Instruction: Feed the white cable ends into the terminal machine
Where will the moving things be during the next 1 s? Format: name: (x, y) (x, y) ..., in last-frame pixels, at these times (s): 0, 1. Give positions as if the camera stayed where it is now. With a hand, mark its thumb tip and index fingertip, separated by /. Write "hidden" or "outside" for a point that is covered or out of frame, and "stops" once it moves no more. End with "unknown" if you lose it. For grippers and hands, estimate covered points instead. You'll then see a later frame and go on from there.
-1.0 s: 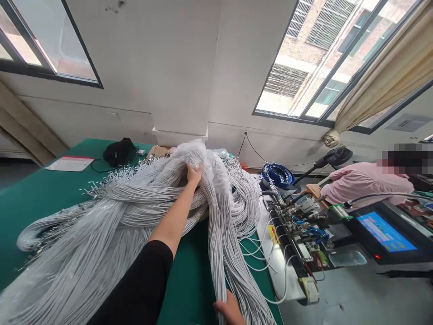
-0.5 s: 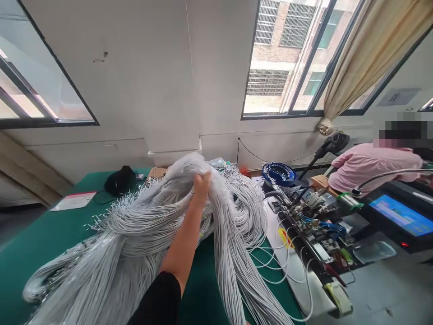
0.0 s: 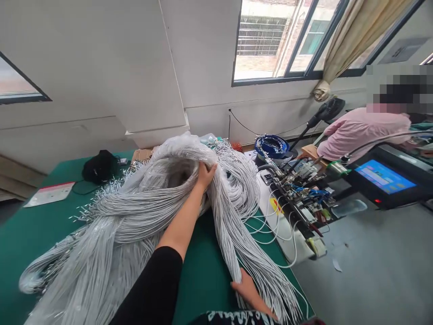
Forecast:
long white cable bundle with plastic wrap: (220, 194) (221, 204)
left hand: (215, 166)/(205, 156) outside
right hand: (235, 286)/(234, 276) outside/(248, 322)

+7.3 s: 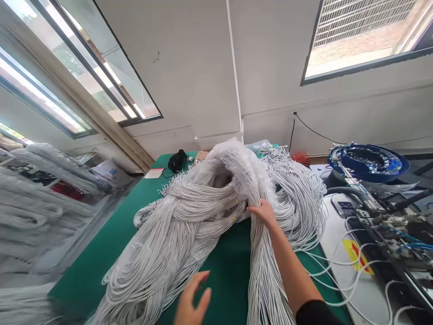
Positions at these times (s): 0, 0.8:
long white cable bundle with plastic wrap: (257, 200) (258, 187)
left hand: (222, 280)/(220, 262) (281, 221)/(276, 220)
right hand: (250, 207)/(253, 206) (250, 188)/(251, 185)

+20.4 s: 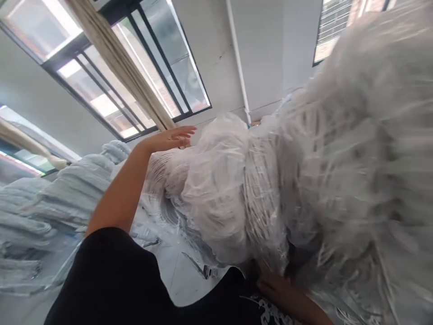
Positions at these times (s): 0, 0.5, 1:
left hand: (186, 140)/(185, 130) (124, 163)/(135, 157) (122, 233)/(128, 230)

